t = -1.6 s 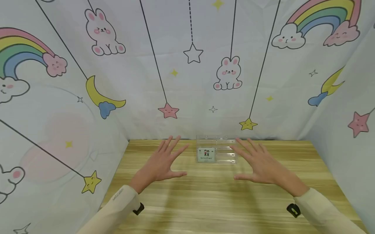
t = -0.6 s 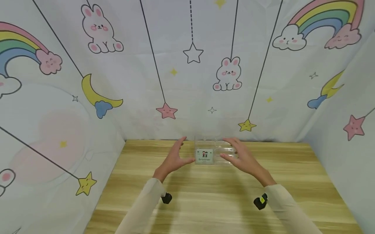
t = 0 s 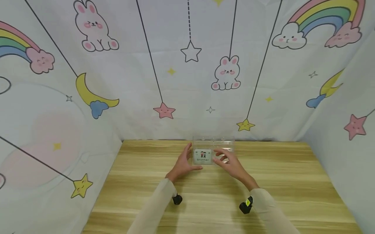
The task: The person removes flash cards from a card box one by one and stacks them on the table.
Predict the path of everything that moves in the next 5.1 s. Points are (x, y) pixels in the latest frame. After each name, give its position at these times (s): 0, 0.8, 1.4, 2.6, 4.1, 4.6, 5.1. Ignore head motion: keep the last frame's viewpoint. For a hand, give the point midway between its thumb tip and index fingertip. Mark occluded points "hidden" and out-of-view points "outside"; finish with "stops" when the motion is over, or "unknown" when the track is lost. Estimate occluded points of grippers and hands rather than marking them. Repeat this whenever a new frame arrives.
pale green "brother" flash card: (203, 157) (203, 156) (203, 156) (203, 157) (214, 163) (219, 179) (221, 182)
right hand: (210, 154) (207, 153) (206, 153) (206, 155) (212, 158) (217, 173) (219, 179)

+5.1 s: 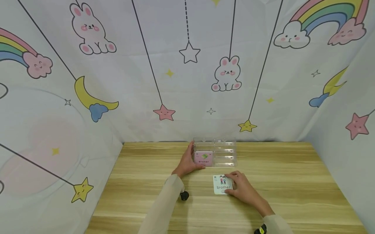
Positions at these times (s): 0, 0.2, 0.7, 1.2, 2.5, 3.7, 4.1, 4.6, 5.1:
pink "eraser" flash card: (204, 159) (204, 159) (204, 159) (204, 159) (202, 159) (218, 167) (223, 178) (223, 182) (223, 183)
right hand: (220, 181) (221, 182) (218, 176) (208, 161) (204, 161) (217, 161) (222, 171) (221, 176) (219, 178)

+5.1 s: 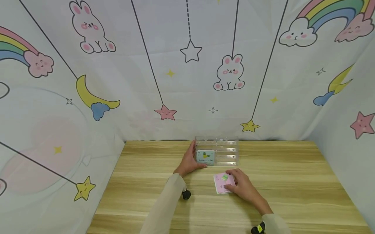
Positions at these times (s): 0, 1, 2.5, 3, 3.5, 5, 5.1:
light teal "pineapple" flash card: (206, 157) (206, 157) (205, 157) (205, 158) (204, 158) (219, 171) (221, 174)
right hand: (221, 178) (220, 180) (208, 157) (207, 157) (204, 159) (218, 166) (220, 168)

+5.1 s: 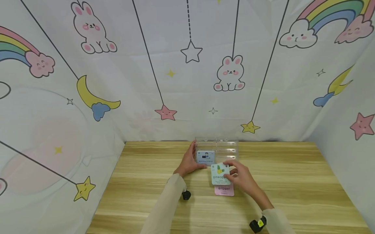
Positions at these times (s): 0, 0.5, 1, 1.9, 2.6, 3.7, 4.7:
light teal "pineapple" flash card: (221, 174) (225, 182) (225, 182) (225, 183) (224, 183) (223, 187) (223, 187)
right hand: (220, 169) (223, 176) (223, 177) (222, 178) (219, 174) (209, 157) (208, 157)

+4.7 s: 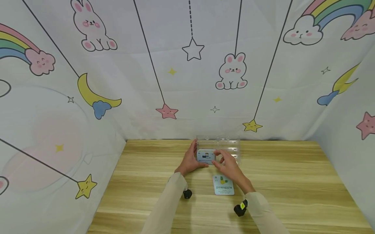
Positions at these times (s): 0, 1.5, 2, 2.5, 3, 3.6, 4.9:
light blue "accountant" flash card: (206, 157) (212, 158) (219, 170) (222, 182) (223, 184) stops
right hand: (209, 157) (212, 155) (219, 165) (222, 176) (223, 178) (222, 179) (211, 156)

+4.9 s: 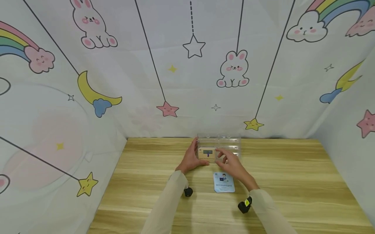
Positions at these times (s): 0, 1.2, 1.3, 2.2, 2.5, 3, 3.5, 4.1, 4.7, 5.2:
orange flash card with blackboard picture: (207, 155) (207, 156) (207, 156) (216, 155) (218, 160) (222, 172) (223, 177) (225, 179) stops
right hand: (212, 155) (208, 156) (207, 155) (215, 150) (217, 155) (221, 166) (223, 171) (224, 173) (222, 175) (222, 176)

